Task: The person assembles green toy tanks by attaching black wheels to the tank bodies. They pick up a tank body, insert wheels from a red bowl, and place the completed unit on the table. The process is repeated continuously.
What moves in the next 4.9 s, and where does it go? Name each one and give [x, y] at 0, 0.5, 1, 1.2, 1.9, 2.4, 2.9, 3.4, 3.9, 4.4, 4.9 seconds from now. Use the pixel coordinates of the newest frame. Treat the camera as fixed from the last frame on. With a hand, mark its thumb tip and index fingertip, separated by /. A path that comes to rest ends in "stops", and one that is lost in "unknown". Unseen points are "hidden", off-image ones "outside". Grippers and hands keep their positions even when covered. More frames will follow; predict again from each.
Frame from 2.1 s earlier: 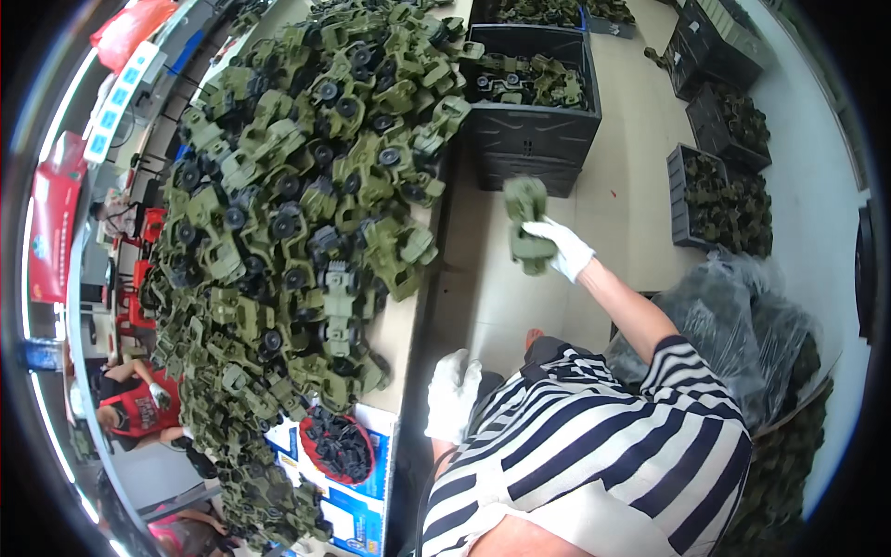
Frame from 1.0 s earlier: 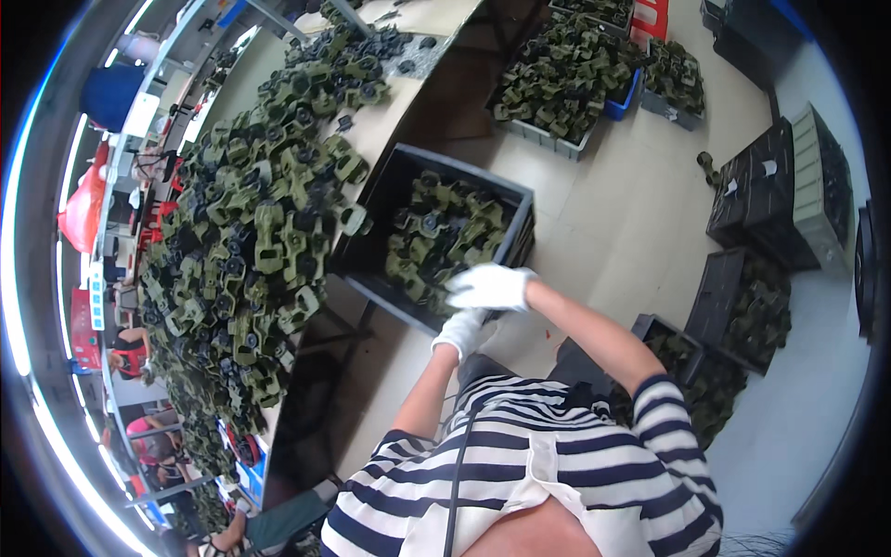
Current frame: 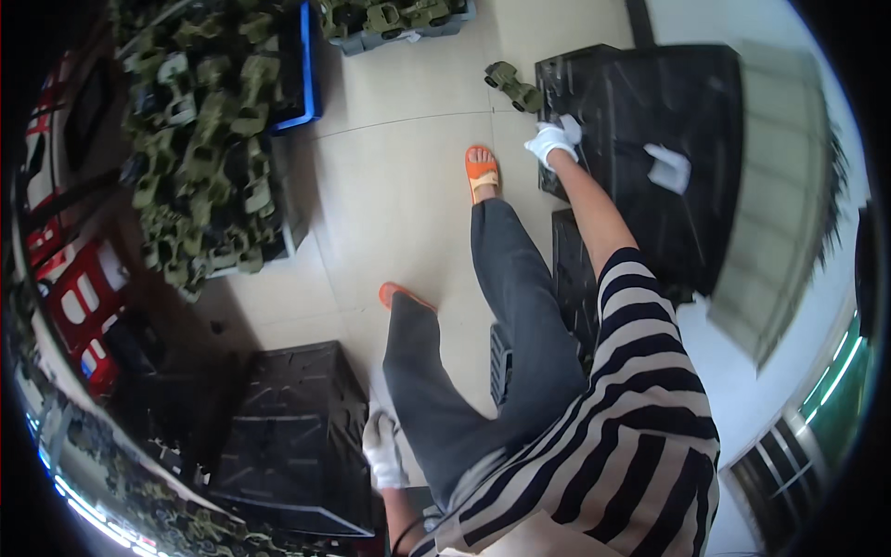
green toy vehicle: [512, 86] [498, 91] [313, 13] [239, 15] hidden hidden hidden hidden hidden hidden hidden
left hand: [387, 421]/[387, 415] [448, 415]/[451, 415] [455, 419]/[458, 414] [474, 419]/[477, 413] [504, 433]/[506, 421] [472, 495]/[472, 485] [465, 516]/[467, 508] [426, 541]/[428, 536] outside/[376, 554] [336, 556]/[351, 553] outside
right hand: [519, 144]/[530, 127] [493, 96]/[505, 96] [294, 24]/[303, 27] [209, 34]/[240, 29] [362, 256]/[378, 245] [403, 493]/[402, 476] [359, 550]/[354, 541] outside outside outside outside

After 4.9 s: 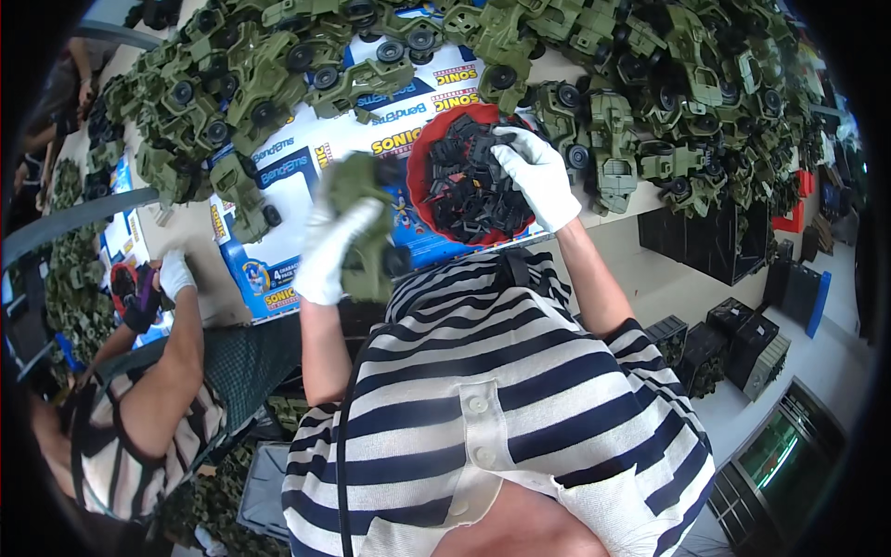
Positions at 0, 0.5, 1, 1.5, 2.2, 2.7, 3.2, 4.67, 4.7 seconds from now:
green toy vehicle: [361, 226] [444, 251] [453, 247] [463, 244] [503, 160] [750, 80] [808, 75] hidden hidden
green toy vehicle: [244, 195] [244, 195] [244, 195] [244, 195] [244, 195] [244, 195] [244, 195] [361, 225] [365, 227]
black plastic part: [501, 141] [465, 151] [465, 145] [446, 159] hidden hidden hidden hidden hidden
left hand: [373, 206]/[338, 163] [458, 241]/[427, 155] [474, 224]/[426, 149] [465, 205]/[427, 145] [416, 138]/[383, 102] [360, 179]/[354, 172] [369, 150]/[358, 139] [336, 237]/[322, 194] [333, 239]/[322, 189]
right hand: [499, 152]/[494, 138] [488, 179]/[455, 139] [494, 155]/[459, 131] [457, 188]/[446, 145] [507, 180]/[495, 127] [765, 112]/[755, 95] unknown

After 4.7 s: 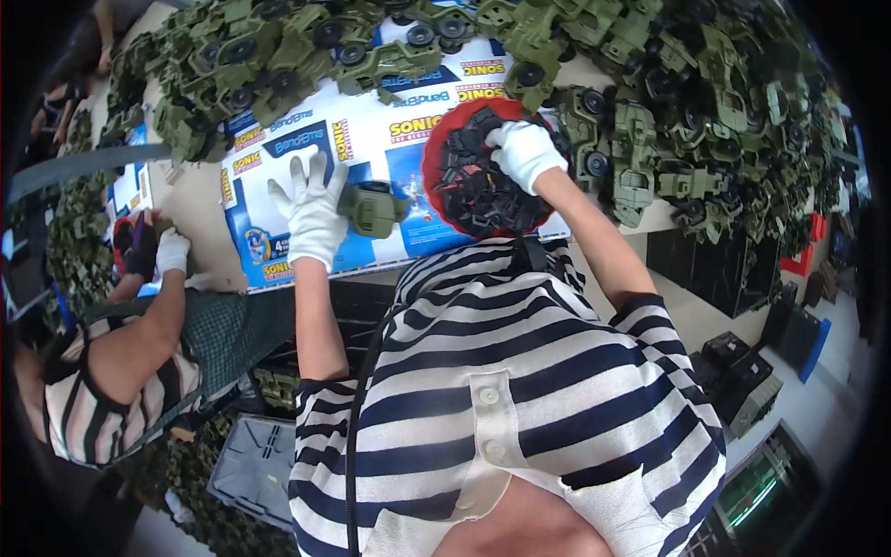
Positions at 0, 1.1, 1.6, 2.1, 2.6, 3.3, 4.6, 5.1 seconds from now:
green toy vehicle: [373, 209] [448, 227] [462, 209] [472, 202] [485, 220] [568, 179] hidden hidden
green toy vehicle: [390, 67] [390, 67] [390, 67] [390, 67] [390, 67] hidden [386, 84] [357, 190]
black plastic part: hidden [483, 137] [495, 122] [493, 119] [481, 136] hidden hidden hidden
left hand: [340, 218]/[334, 166] [476, 221]/[459, 151] [488, 199]/[472, 136] [496, 200]/[476, 127] [483, 191]/[457, 112] [512, 116]/[486, 73] [377, 109]/[349, 91] [349, 189]/[314, 180]
right hand: [497, 154]/[496, 144] [514, 158]/[491, 129] [525, 132]/[489, 117] [523, 133]/[495, 114] [497, 155]/[481, 121] [538, 218]/[548, 156] [544, 187]/[543, 173] [496, 149]/[490, 134]

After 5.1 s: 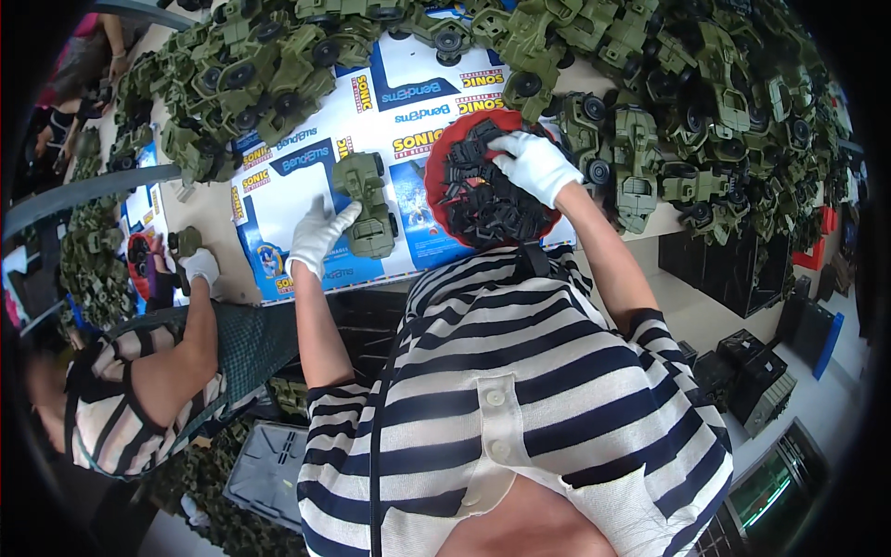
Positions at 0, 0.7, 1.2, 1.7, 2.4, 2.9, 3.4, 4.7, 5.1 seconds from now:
green toy vehicle: [365, 203] [391, 218] [448, 224] [455, 226] [496, 223] [500, 242] [826, 194] hidden hidden
green toy vehicle: hidden [295, 209] [295, 209] [295, 209] [295, 209] [295, 209] [295, 209] [352, 214] [361, 207]
black plastic part: hidden [471, 123] [467, 152] [487, 141] [483, 135] hidden hidden hidden hidden
left hand: [356, 203]/[322, 194] [410, 223]/[382, 169] [464, 238]/[453, 163] [468, 227]/[463, 173] [495, 190]/[459, 124] [492, 192]/[453, 143] [512, 134]/[490, 103] [362, 240]/[317, 199] [368, 236]/[332, 185]
right hand: [499, 161]/[493, 145] [482, 123]/[473, 102] [491, 160]/[461, 132] [512, 144]/[482, 130] [509, 114]/[472, 122] [495, 179]/[502, 138] [825, 201]/[819, 172] [405, 174]/[414, 141] [315, 43]/[344, 34]

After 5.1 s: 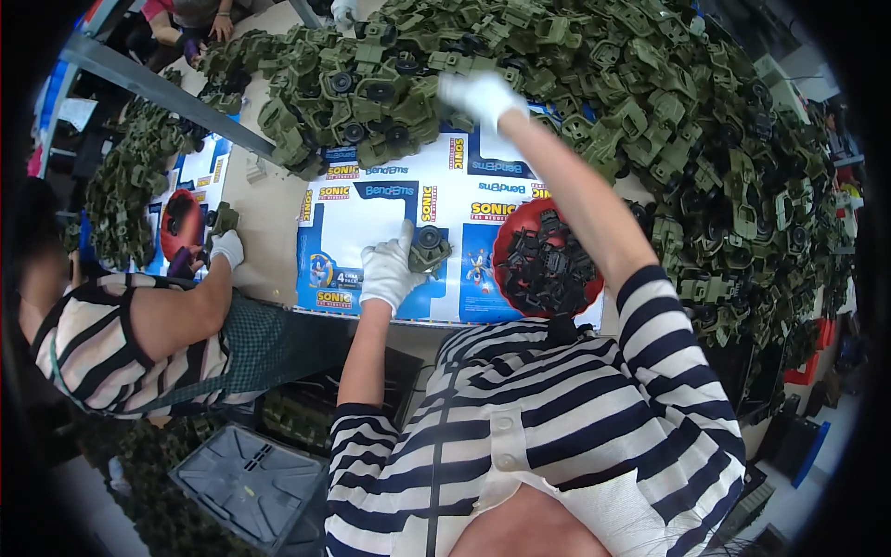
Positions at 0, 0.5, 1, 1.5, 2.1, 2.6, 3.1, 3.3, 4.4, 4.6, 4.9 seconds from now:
green toy vehicle: [427, 251] [432, 264] [467, 261] [503, 279] [526, 278] [514, 279] [525, 280] [529, 285] [552, 293] stops
left hand: [422, 279]/[407, 222] [445, 260]/[426, 220] [483, 264]/[466, 208] [519, 290]/[510, 220] [540, 294]/[525, 213] [533, 284]/[507, 214] [544, 281]/[545, 233] [548, 284]/[550, 240] [555, 267]/[542, 207] [555, 262]/[545, 218] [541, 239]/[534, 215]
right hand: [448, 95]/[464, 98] [554, 220]/[564, 203] [563, 241]/[570, 241] [593, 206]/[577, 204] [583, 232]/[564, 234] [568, 248]/[565, 224] [586, 234]/[572, 206] [583, 237]/[565, 210] [550, 276]/[558, 215] [550, 265]/[565, 219] [547, 252]/[563, 219]

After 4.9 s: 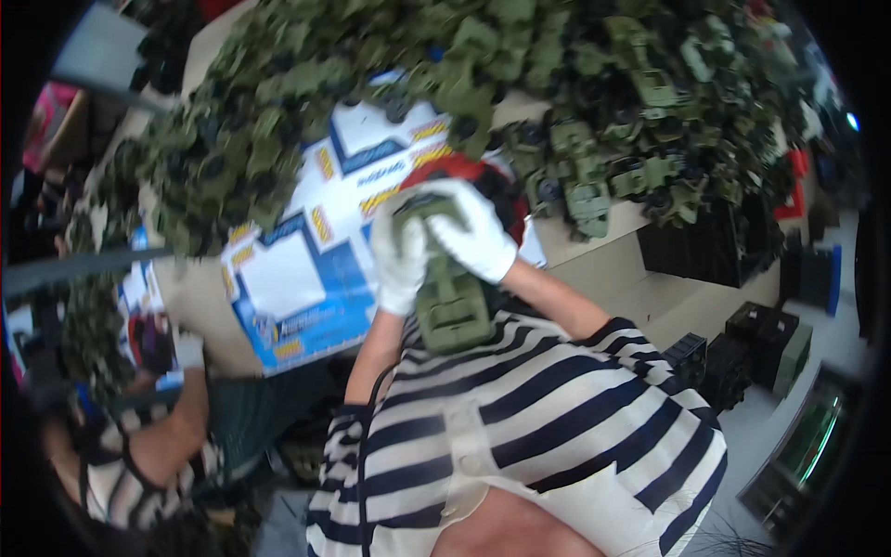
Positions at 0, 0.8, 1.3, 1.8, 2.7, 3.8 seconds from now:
green toy vehicle: [443, 274] [765, 20] hidden hidden hidden hidden
green toy vehicle: hidden hidden [270, 149] [293, 201] [346, 269] [421, 282]
black plastic part: hidden hidden hidden hidden [434, 174] [442, 200]
left hand: [413, 219]/[402, 197] [393, 179]/[378, 164] [300, 170]/[266, 153] [334, 188]/[317, 155] [363, 255]/[349, 231] [442, 260]/[436, 238]
right hand: [428, 228]/[430, 186] [775, 36]/[761, 35] [482, 222]/[477, 211] [471, 212]/[467, 203] [435, 164]/[440, 159] [461, 207]/[435, 190]

